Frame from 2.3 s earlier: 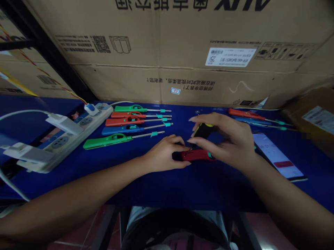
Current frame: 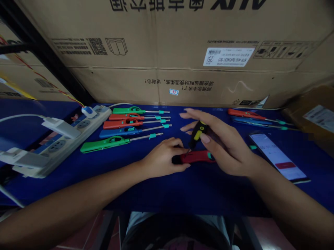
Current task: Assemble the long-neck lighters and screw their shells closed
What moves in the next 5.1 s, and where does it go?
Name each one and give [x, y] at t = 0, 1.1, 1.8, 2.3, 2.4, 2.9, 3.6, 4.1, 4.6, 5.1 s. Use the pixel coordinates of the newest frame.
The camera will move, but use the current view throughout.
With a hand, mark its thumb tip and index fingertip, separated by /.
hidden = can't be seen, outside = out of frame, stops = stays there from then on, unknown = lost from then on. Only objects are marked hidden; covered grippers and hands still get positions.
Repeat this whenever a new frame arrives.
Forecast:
red long-neck lighter: [198, 156] [198, 156] [198, 156] [197, 156] [197, 156] [197, 155] [197, 156] [197, 157] [185, 155] [188, 168]
black and yellow screwdriver: [197, 135] [195, 134] [198, 134] [201, 134] [200, 135] [195, 133] [194, 136] [195, 141] [206, 134] [211, 131]
left hand: [190, 166]/[192, 155] [190, 166]/[192, 154] [191, 166]/[192, 154] [191, 165]/[192, 155] [190, 166]/[192, 154] [190, 166]/[192, 154] [190, 165]/[191, 155] [189, 165]/[189, 157] [164, 159]/[173, 153] [172, 169]/[171, 168]
right hand: [197, 141]/[186, 117] [198, 138]/[188, 109] [200, 138]/[188, 108] [195, 141]/[186, 115] [195, 140]/[187, 113] [198, 139]/[187, 112] [199, 140]/[186, 124] [197, 144]/[189, 133] unknown

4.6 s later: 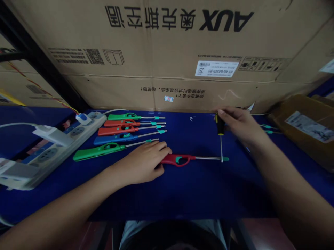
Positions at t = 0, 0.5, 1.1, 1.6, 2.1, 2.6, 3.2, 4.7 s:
red long-neck lighter: [180, 160] [183, 173] [175, 142] [179, 149] [178, 150] [178, 151] [180, 152] [174, 167]
left hand: [160, 164]/[169, 159] [168, 175]/[167, 174] [170, 146]/[161, 153] [178, 151]/[168, 160] [179, 153]/[170, 162] [177, 157]/[161, 161] [179, 157]/[167, 164] [188, 175]/[177, 180]

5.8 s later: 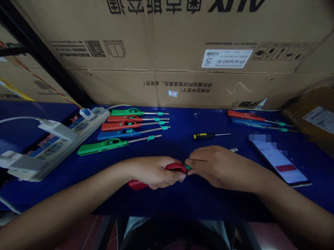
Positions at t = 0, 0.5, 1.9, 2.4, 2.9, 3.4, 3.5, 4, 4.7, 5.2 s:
red long-neck lighter: [176, 167] [176, 167] [246, 122] [255, 115] [242, 116] [246, 118] [247, 117] stops
blue lighter shell cover half: [248, 122] [248, 122] hidden [251, 122] [241, 120] [228, 118] [225, 116] [198, 150] [181, 144] [181, 139]
blue lighter shell base half: hidden hidden hidden [248, 125] [236, 124] [223, 122] [219, 120] [192, 154] [181, 161] [182, 160]
left hand: [192, 178]/[179, 181] [188, 178]/[179, 181] [223, 123]/[223, 117] [242, 123]/[241, 117] unknown
right hand: [190, 171]/[189, 173] [190, 169]/[190, 172] [250, 127]/[246, 124] [262, 120]/[258, 115] [246, 120]/[241, 115] [247, 120]/[245, 115] [246, 118]/[240, 113] [206, 162]/[201, 146] [193, 143]/[188, 142] [193, 168]/[189, 157]

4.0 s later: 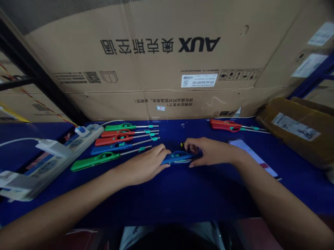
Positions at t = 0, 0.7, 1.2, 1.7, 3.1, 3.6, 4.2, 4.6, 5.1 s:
blue lighter shell cover half: [178, 156] [166, 153] [164, 148] stops
blue lighter shell base half: [178, 162] [169, 169] [170, 168] [169, 166] [172, 163] [171, 169] [171, 169] [173, 172] [173, 174]
lighter inner mechanism with metal neck: hidden [174, 166] [173, 165] [166, 159] [179, 154] [177, 158] [176, 160] [179, 158] [180, 159]
left hand: [169, 165]/[172, 154] [162, 151]/[166, 149] [161, 171]/[164, 161] [163, 168]/[161, 160] [161, 166]/[165, 163] [162, 159]/[164, 156] [166, 170]/[164, 163] [168, 182]/[167, 170] [162, 162]/[162, 158]
right hand: [190, 167]/[186, 153] [179, 152]/[176, 151] [180, 174]/[176, 164] [180, 159]/[176, 155] [194, 154]/[194, 157] [187, 153]/[187, 154] [181, 158]/[184, 154] [183, 152]/[182, 150] [187, 154]/[186, 157]

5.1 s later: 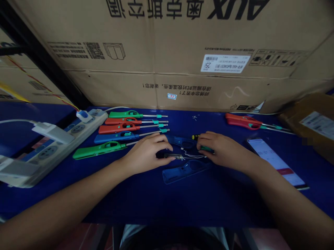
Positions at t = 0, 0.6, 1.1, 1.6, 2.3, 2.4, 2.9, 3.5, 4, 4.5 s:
blue lighter shell base half: [185, 171] [185, 171] [188, 169] [185, 169] [186, 168] [185, 167] [177, 166] [179, 164] stops
lighter inner mechanism with metal neck: [191, 155] [191, 155] [190, 155] [179, 154] [189, 149] [189, 149] [181, 163] [182, 157] [181, 163] [182, 158]
left hand: [173, 157]/[173, 152] [175, 160]/[171, 154] [173, 171]/[172, 160] [167, 153]/[167, 151] [170, 174]/[174, 158] [170, 171]/[172, 161] [170, 170]/[168, 160] [174, 161]/[172, 159] [172, 170]/[176, 159] [174, 161]/[177, 158]
right hand: [201, 150]/[199, 153] [206, 148]/[203, 147] [199, 143]/[200, 144] [184, 160]/[179, 152] [191, 153]/[187, 148] [192, 154]/[189, 149] [182, 166]/[178, 163] [185, 165]/[178, 157] [185, 167]/[180, 163] [186, 163]/[181, 157]

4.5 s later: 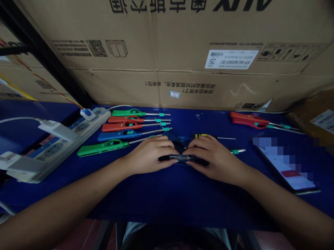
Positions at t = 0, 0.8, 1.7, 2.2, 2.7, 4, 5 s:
blue lighter shell base half: [182, 162] [183, 162] [182, 164] [193, 163] stops
lighter inner mechanism with metal neck: [185, 158] [186, 156] [185, 162] [185, 162] [186, 162] [192, 159] [192, 157]
left hand: [177, 160]/[180, 157] [178, 159]/[179, 155] [176, 166]/[181, 159] [177, 161]/[183, 157] [177, 161]/[183, 157] [178, 165]/[186, 163] [179, 165]/[186, 161]
right hand: [189, 162]/[184, 157] [193, 154]/[192, 157] [194, 164]/[194, 168] [193, 165]/[194, 169] [193, 165]/[193, 168] [201, 147]/[197, 148] [197, 151]/[192, 152]

